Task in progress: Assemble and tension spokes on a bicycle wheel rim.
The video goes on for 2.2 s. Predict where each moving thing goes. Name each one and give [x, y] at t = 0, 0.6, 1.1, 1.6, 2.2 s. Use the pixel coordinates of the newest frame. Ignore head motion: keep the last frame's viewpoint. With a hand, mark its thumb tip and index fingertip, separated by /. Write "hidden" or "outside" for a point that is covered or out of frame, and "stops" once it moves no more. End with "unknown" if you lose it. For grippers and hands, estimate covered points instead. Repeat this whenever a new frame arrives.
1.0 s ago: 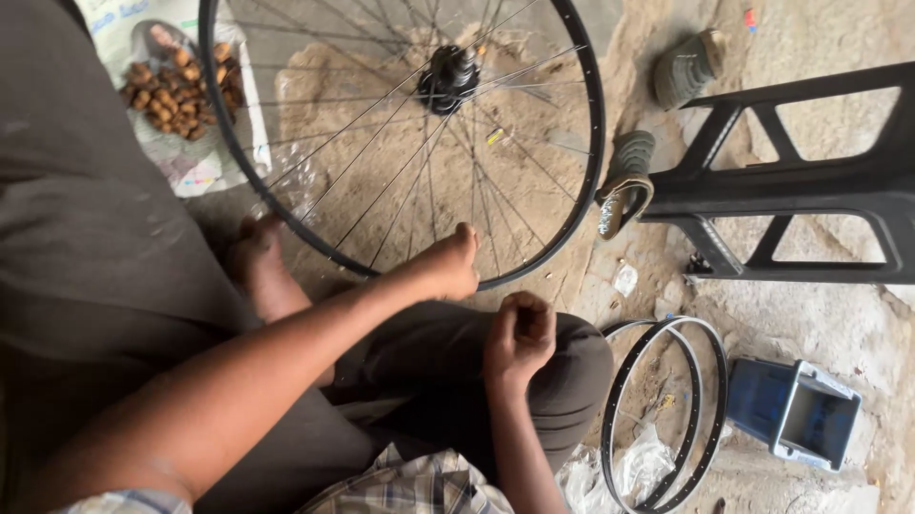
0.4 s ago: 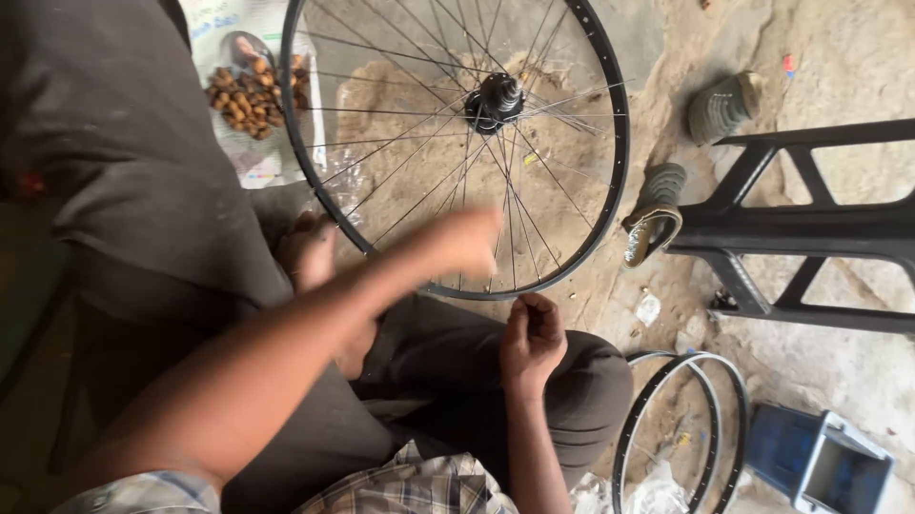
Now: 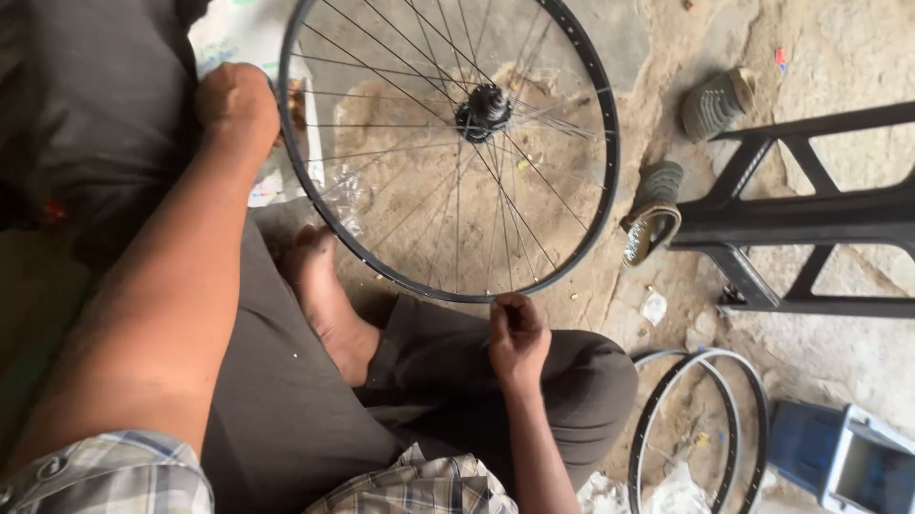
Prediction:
small brown nut-like pod: hidden hidden [502, 334] [508, 339] [535, 352]
left hand: [251, 99]/[247, 96] [406, 254]/[412, 238] [494, 338]/[496, 329] [502, 348]/[507, 335] [518, 348]/[528, 338]
right hand: [496, 304]/[496, 303] [480, 311]/[477, 300] [510, 342]/[510, 323] [514, 358]/[515, 343] [549, 372]/[557, 352]

